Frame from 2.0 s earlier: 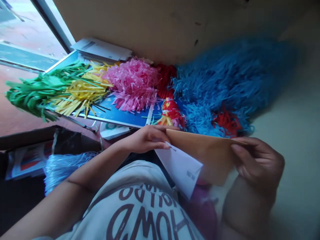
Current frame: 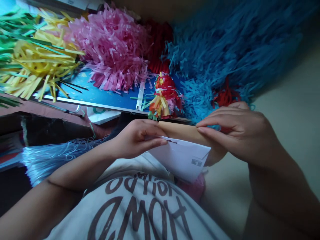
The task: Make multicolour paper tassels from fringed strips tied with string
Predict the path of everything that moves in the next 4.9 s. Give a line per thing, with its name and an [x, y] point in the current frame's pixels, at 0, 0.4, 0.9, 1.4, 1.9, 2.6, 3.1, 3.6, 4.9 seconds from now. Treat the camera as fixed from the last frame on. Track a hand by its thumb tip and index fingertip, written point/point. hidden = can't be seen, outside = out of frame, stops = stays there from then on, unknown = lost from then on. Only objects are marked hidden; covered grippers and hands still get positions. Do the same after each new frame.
brown cardboard sheet: [194, 135] [186, 127] [176, 102] [177, 104] [177, 104] [179, 104] [181, 106] hidden [195, 148]
white printed tassel packet: [182, 159] [180, 153] [164, 127] [164, 127] [165, 126] [166, 128] [172, 140] [167, 143] [152, 157]
left hand: [169, 144]/[169, 144] [170, 136]/[168, 138] [155, 118]/[155, 120] [155, 121]/[154, 123] [157, 122]/[157, 123] [158, 123]/[158, 124] [163, 125]/[161, 124] [151, 132]/[156, 126] [122, 148]/[128, 143]
right hand: [199, 127]/[198, 132] [205, 127]/[204, 129] [166, 130]/[168, 130] [163, 126]/[164, 129] [164, 126]/[164, 129] [164, 125]/[165, 129] [177, 126]/[185, 118] [175, 131]/[181, 130] [208, 144]/[201, 143]

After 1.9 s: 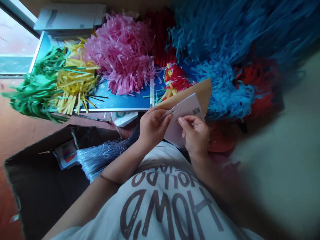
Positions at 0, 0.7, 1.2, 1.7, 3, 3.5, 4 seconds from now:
brown cardboard sheet: [190, 92] [192, 92] [195, 94] hidden [219, 137] hidden hidden
white printed tassel packet: [180, 117] [181, 119] [189, 130] [184, 133] [169, 149] [60, 81] [94, 94]
left hand: [170, 114]/[171, 116] [171, 116]/[172, 116] [177, 116]/[174, 116] [166, 125]/[170, 119] [139, 141]/[145, 137] unknown
right hand: [179, 117]/[180, 121] [178, 116]/[180, 121] [191, 114]/[201, 105] [190, 119]/[197, 118] [234, 131]/[226, 131] [160, 120]/[161, 118] [116, 137]/[117, 135]

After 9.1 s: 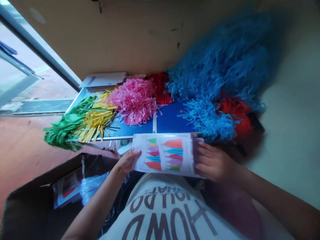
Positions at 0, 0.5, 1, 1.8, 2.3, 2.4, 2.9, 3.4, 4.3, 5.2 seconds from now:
white printed tassel packet: [165, 155] [177, 144] [169, 148] [164, 147] [164, 150] [163, 150] [165, 145] [166, 142] [167, 141] [168, 139]
multicolour paper tassel bundle: hidden [181, 127] [176, 145] [166, 145] [171, 149] [173, 149] hidden hidden hidden hidden
left hand: [143, 152]/[148, 150] [151, 159]/[150, 138] [170, 155]/[169, 143] [165, 155]/[165, 145] [169, 159]/[169, 147] [168, 159]/[168, 149] [164, 144]/[160, 141] [155, 130]/[156, 126] [160, 128]/[161, 127] [162, 128]/[163, 125]

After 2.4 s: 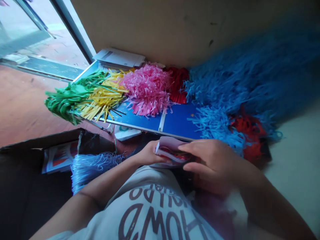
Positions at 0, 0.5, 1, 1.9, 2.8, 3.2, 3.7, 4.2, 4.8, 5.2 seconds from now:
white printed tassel packet: [170, 153] [171, 148] [172, 144] [173, 144] [176, 141] [175, 143] [173, 145] [170, 146] [174, 146] [173, 145]
multicolour paper tassel bundle: [181, 156] hidden hidden hidden hidden hidden hidden [177, 139] [184, 141] [181, 138]
left hand: [172, 164]/[173, 152] [171, 146]/[165, 141] [165, 129]/[165, 125] [170, 129]/[170, 127] [172, 129]/[173, 126] [175, 131]/[176, 130] [165, 125]/[169, 120] [161, 130]/[159, 127] [164, 135]/[163, 133] [166, 132]/[163, 131]
right hand: [182, 169]/[178, 155] [186, 144]/[185, 135] [185, 135]/[187, 133] [186, 133]/[189, 132] [191, 130]/[187, 128] [192, 135]/[184, 130] [189, 136]/[194, 128] [183, 147]/[197, 136] [194, 143]/[194, 142] [192, 138]/[195, 134]

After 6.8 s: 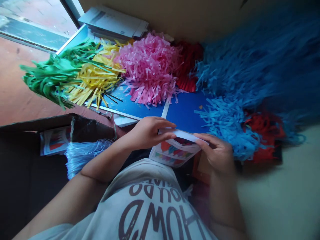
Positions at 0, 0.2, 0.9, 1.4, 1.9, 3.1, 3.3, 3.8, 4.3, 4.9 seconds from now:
white printed tassel packet: [174, 149] [174, 149] [174, 151] [175, 150] [174, 151] [177, 148] [176, 150] [171, 148] [171, 152] [172, 156]
right hand: [196, 140]/[194, 136] [197, 138]/[195, 135] [195, 138]/[192, 135] [196, 139]/[193, 137] [194, 137]/[192, 134] [197, 136]/[192, 130] [195, 140]/[190, 135] [188, 139]/[180, 134] [181, 139]/[177, 137] [182, 142]/[176, 140]

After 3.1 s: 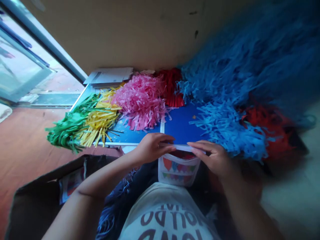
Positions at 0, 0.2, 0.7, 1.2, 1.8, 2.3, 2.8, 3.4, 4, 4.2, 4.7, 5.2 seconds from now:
white printed tassel packet: [178, 167] [177, 169] [172, 169] [172, 173] [174, 176] [184, 171] [191, 169] [195, 173] [192, 173] [192, 173] [198, 174] [198, 173]
left hand: [175, 148]/[175, 145] [171, 149]/[169, 148] [167, 156]/[167, 149] [170, 160]/[169, 154] [175, 162]/[171, 156] [184, 162]/[186, 146] [183, 157]/[195, 149] [201, 162]/[211, 158] [198, 162]/[213, 159] [197, 163]/[211, 158] [202, 167]/[206, 162] [196, 170]/[205, 162]
right hand: [193, 149]/[188, 145] [193, 153]/[187, 150] [185, 155]/[177, 152] [178, 157]/[175, 156] [179, 160]/[175, 158] [192, 165]/[193, 148] [201, 163]/[199, 153] [200, 167]/[197, 156] [198, 167]/[194, 156] [196, 167]/[193, 157] [198, 170]/[194, 157] [198, 171]/[194, 160]

